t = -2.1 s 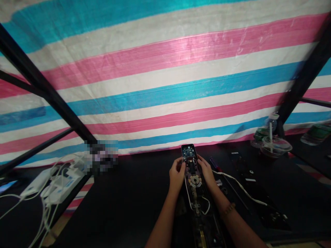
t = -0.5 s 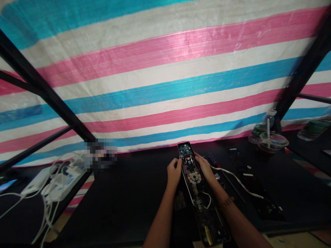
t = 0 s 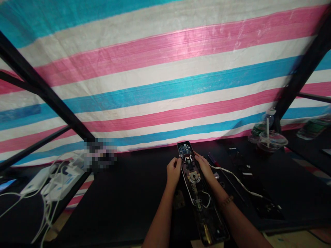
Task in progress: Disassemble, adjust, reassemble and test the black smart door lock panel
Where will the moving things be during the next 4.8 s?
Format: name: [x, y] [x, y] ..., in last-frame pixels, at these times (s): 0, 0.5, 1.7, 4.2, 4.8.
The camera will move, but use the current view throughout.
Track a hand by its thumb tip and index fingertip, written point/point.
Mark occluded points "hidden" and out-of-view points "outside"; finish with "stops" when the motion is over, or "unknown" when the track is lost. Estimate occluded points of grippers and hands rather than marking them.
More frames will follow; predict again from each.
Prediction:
left hand: [181, 158]/[179, 167] [179, 158]/[179, 165] [181, 159]/[179, 163] [182, 159]/[180, 157] [181, 158]/[178, 157]
right hand: [194, 156]/[191, 152] [194, 155]/[191, 152] [194, 156]/[191, 152] [195, 175]/[193, 171] [180, 171]/[184, 167]

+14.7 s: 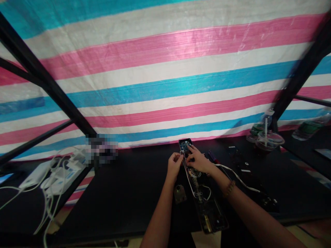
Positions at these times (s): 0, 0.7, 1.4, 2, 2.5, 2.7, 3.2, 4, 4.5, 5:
left hand: [184, 155]/[181, 158] [184, 155]/[181, 158] [185, 156]/[182, 158] [186, 155]/[183, 157] [189, 157]/[183, 153] [189, 157]/[183, 153] [190, 159]/[184, 153] [190, 159]/[184, 152] [188, 160]/[185, 153] [188, 157]/[184, 150]
right hand: [188, 165]/[186, 165] [188, 165]/[186, 164] [189, 164]/[186, 160] [185, 150]/[181, 150] [187, 149]/[185, 150] [186, 150]/[185, 150] [188, 151]/[186, 152] [187, 151]/[185, 152] [188, 151]/[186, 153] [211, 144]/[205, 142]

